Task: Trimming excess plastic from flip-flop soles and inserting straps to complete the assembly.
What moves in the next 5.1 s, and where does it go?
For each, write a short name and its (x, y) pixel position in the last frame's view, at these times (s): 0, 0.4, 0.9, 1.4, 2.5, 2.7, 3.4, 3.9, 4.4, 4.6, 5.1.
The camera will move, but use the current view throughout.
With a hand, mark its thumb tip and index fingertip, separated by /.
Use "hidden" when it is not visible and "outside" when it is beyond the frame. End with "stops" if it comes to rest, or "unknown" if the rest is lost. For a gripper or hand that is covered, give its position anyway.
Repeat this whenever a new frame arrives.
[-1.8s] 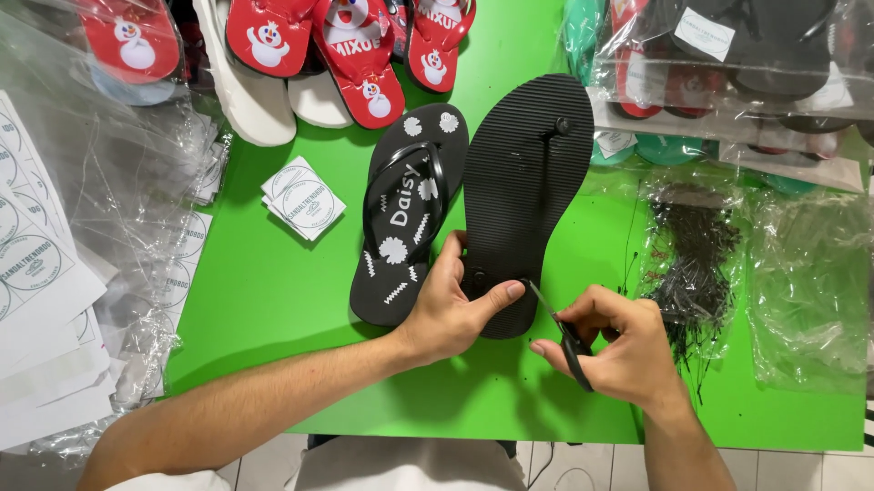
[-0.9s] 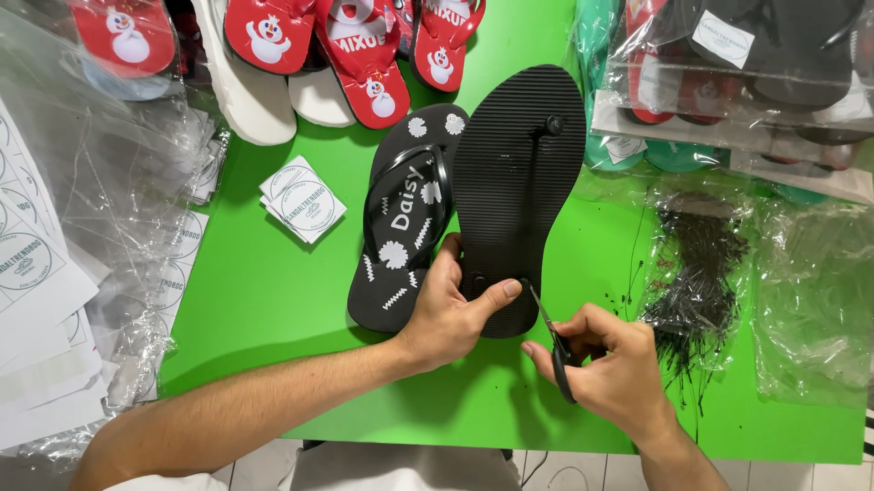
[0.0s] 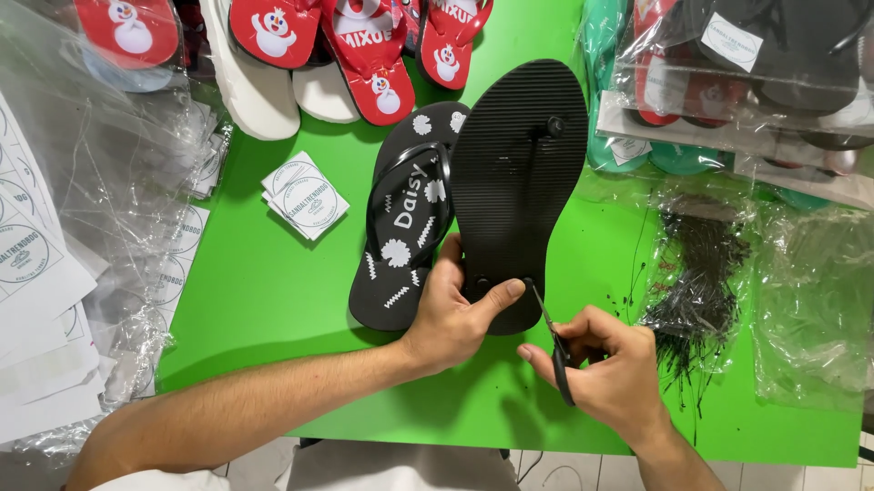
black Daisy flip-flop: (512, 196) (512, 197) (512, 195) (540, 215) (515, 197) (517, 199) (525, 200) (528, 202) (525, 200) (528, 202) (544, 206)
left hand: (519, 281)/(496, 250) (520, 281)/(497, 243) (523, 280)/(504, 238) (523, 296)/(482, 281) (522, 287)/(507, 243) (523, 289)/(504, 238) (523, 291)/(505, 245) (523, 293)/(507, 255) (522, 290)/(508, 249) (519, 292)/(508, 250) (521, 300)/(495, 271)

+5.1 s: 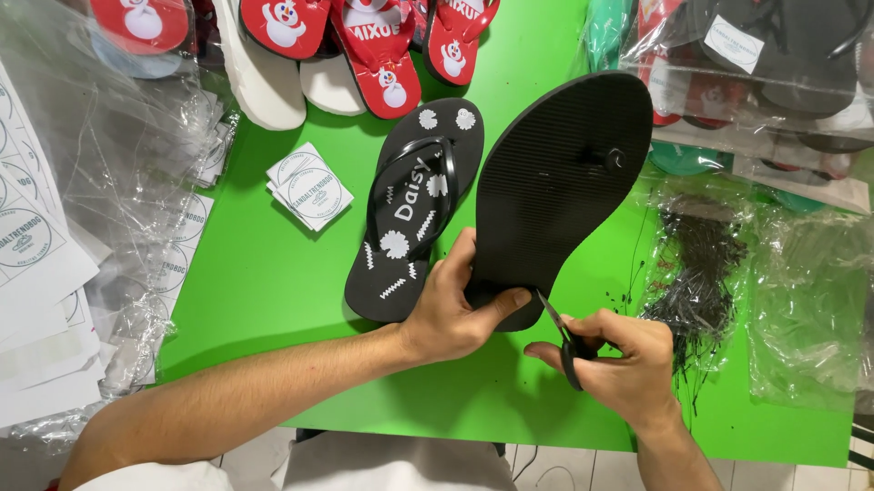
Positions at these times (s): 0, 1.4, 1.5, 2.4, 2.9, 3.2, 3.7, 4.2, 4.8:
black Daisy flip-flop: (549, 200) (573, 210) (574, 211) (586, 217) (564, 198) (574, 205) (568, 203) (549, 200) (547, 201)
black-handled scissors: (568, 337) (572, 338) (573, 337) (578, 336) (575, 337) (570, 340) (578, 332) (576, 332) (557, 355)
left hand: (525, 293)/(499, 264) (527, 298)/(512, 259) (526, 299)/(510, 261) (528, 302)/(518, 260) (530, 298)/(505, 260) (529, 303)/(504, 264) (528, 299)/(506, 262) (520, 294)/(504, 256) (491, 271)/(497, 261)
right hand: (533, 361)/(566, 332) (535, 355)/(573, 330) (539, 352)/(576, 330) (552, 333)/(590, 332) (543, 343)/(586, 333) (536, 350)/(577, 335) (557, 322)/(590, 334) (545, 335)/(583, 321) (528, 364)/(563, 350)

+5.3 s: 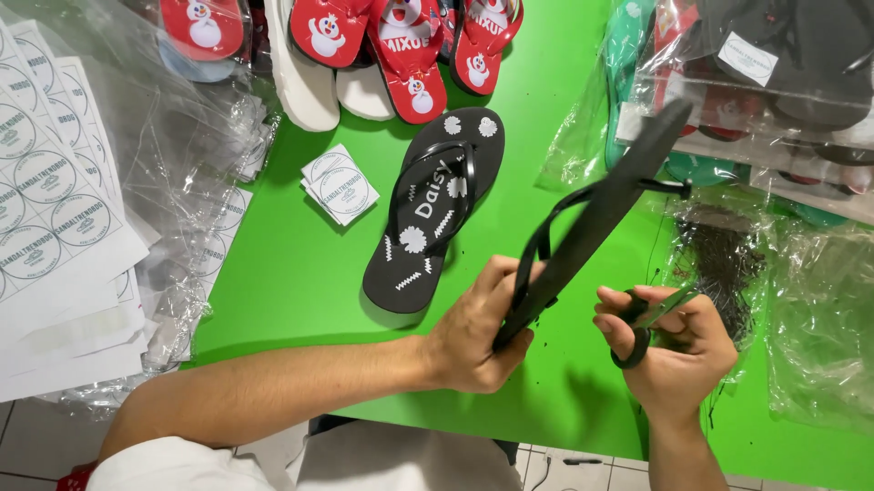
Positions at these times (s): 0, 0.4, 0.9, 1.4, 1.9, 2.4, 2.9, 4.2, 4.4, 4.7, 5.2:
black Daisy flip-flop: (589, 226) (603, 265) (541, 258) (561, 276) (567, 287) (563, 319) stops
black Daisy flip-flop: (433, 209) (433, 209) (433, 209) (433, 209) (433, 209) (444, 201) (482, 175) (490, 212) (494, 224) (500, 228) (492, 262)
black-handled scissors: (645, 319) (624, 328) (636, 290) (583, 325) (580, 317) (618, 316) (626, 327) (545, 346) (541, 343) (542, 341) (595, 305)
left hand: (524, 329)/(547, 274) (538, 377)/(566, 304) (538, 383)/(553, 318) (528, 300)/(548, 234) (541, 312)/(557, 235) (465, 225)/(431, 144) (468, 217)/(453, 124) (455, 193)/(522, 214) (458, 205)/(519, 231) (456, 209)/(523, 237) (466, 231)/(520, 255)
right hand: (600, 313)/(637, 299) (592, 324)/(616, 286) (606, 284)/(650, 263) (543, 324)/(581, 278) (537, 321)/(573, 268) (568, 323)/(614, 274) (569, 331)/(624, 283) (508, 360)/(536, 327) (506, 357)/(535, 327) (509, 355)/(544, 328) (561, 325)/(587, 300)

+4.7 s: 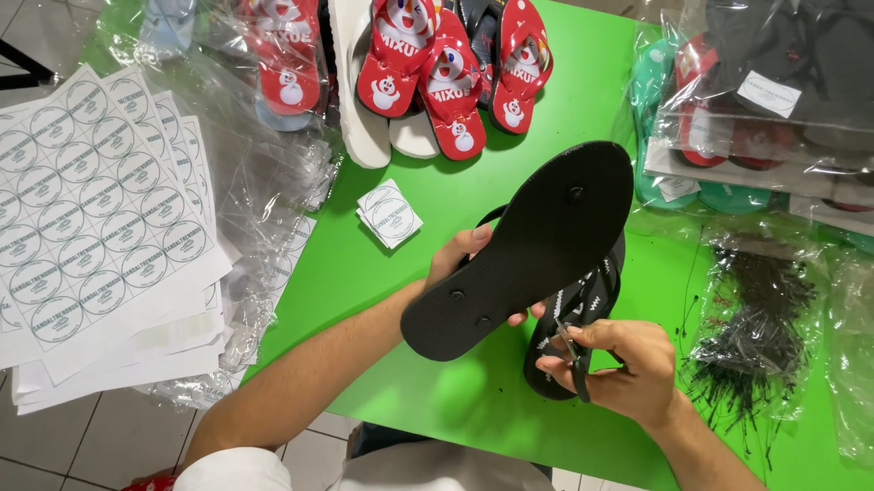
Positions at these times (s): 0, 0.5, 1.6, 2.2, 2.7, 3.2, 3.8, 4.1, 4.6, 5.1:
black Daisy flip-flop: (533, 250) (528, 281) (547, 233) (484, 252) (497, 215) (539, 222) (575, 226) (590, 234) (592, 227) (593, 235)
black-handled scissors: (574, 355) (626, 323) (667, 294) (625, 298) (622, 358) (595, 359) (592, 354) (601, 353) stops
left hand: (492, 231)/(554, 257) (501, 251)/(552, 274) (561, 309)/(571, 320) (566, 315)/(588, 294) (537, 298)/(573, 252) (554, 301)/(584, 258) (552, 301)/(564, 288) (547, 303)/(563, 284) (549, 303)/(562, 293) (551, 307)/(563, 297)
right hand: (542, 368)/(576, 343) (593, 341)/(619, 318) (622, 295)/(665, 274) (584, 316)/(606, 282) (598, 385)/(594, 346) (582, 390)/(572, 359) (598, 371)/(564, 368) (611, 362)/(573, 377) (616, 373)/(583, 379) (618, 373)/(580, 384)

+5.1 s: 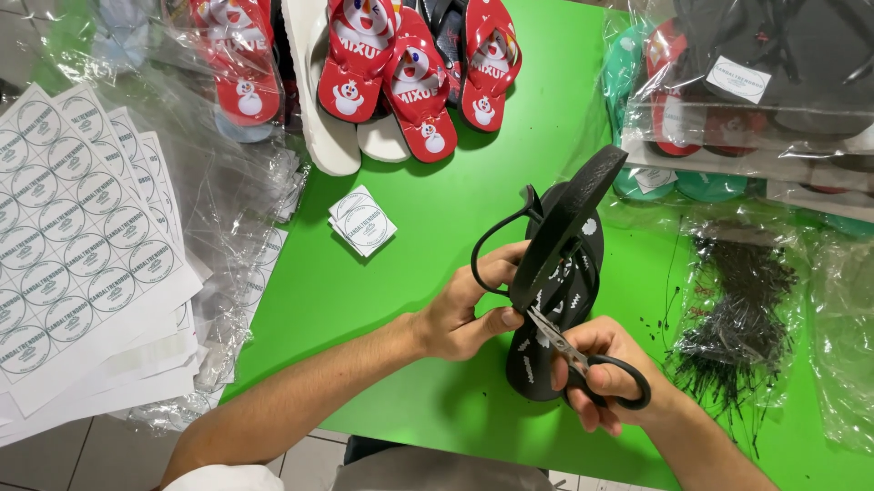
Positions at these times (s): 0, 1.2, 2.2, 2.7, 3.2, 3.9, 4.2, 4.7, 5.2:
black Daisy flip-flop: (557, 237) (565, 237) (573, 236) (577, 233) (566, 229) (587, 240) (571, 228) (551, 206) (576, 223)
left hand: (516, 315)/(531, 302) (518, 311)/(532, 299) (515, 313)/(533, 294) (513, 310)/(529, 290) (515, 308)/(527, 292) (515, 310)/(525, 294) (513, 307)/(529, 292) (497, 283)/(550, 278) (505, 286)/(514, 301)
right hand: (590, 377)/(557, 387) (588, 375)/(559, 386) (590, 373)/(560, 391) (576, 381)/(559, 386) (589, 373)/(559, 390) (593, 365)/(560, 384) (582, 380)/(557, 385) (556, 389)/(551, 376) (544, 389)/(541, 373)

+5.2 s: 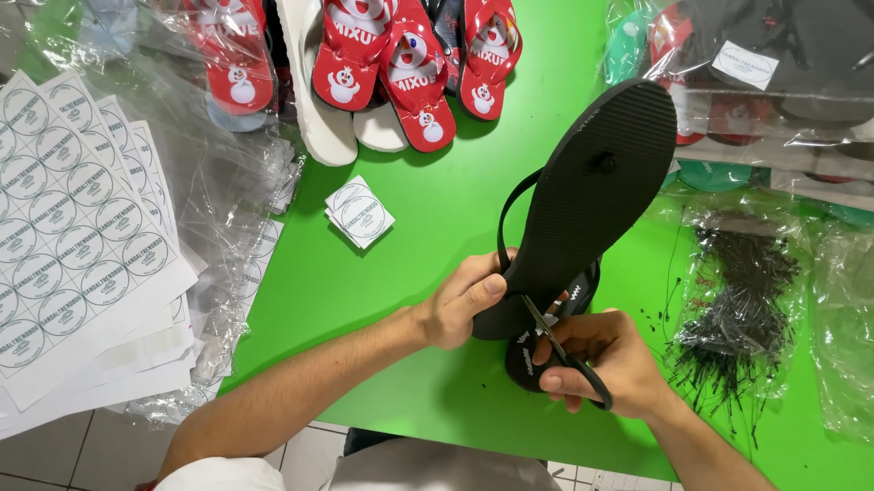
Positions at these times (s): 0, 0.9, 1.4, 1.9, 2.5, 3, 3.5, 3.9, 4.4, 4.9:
black Daisy flip-flop: (576, 213) (545, 205) (535, 205) (495, 146) (518, 161) (526, 167) (541, 177) (603, 254) (559, 276) (591, 335)
black-handled scissors: (561, 353) (597, 327) (586, 317) (612, 288) (631, 272) (617, 276) (596, 282) (597, 317) hidden hidden
left hand: (503, 277)/(513, 293) (484, 243)/(542, 264) (493, 261)/(533, 265) (462, 247)/(502, 210) (507, 248)/(470, 234) (504, 249)/(460, 241) (507, 262)/(463, 251) (520, 306)/(494, 274) (553, 369)/(583, 295) (567, 406)/(626, 374)
right hand: (542, 381)/(539, 365) (565, 350)/(566, 321) (553, 340)/(561, 307) (578, 295)/(613, 264) (603, 267)/(642, 264) (625, 293)/(617, 276) (608, 293)/(594, 280) (685, 254)/(670, 238) (606, 328)/(578, 311) (665, 462)/(589, 264)

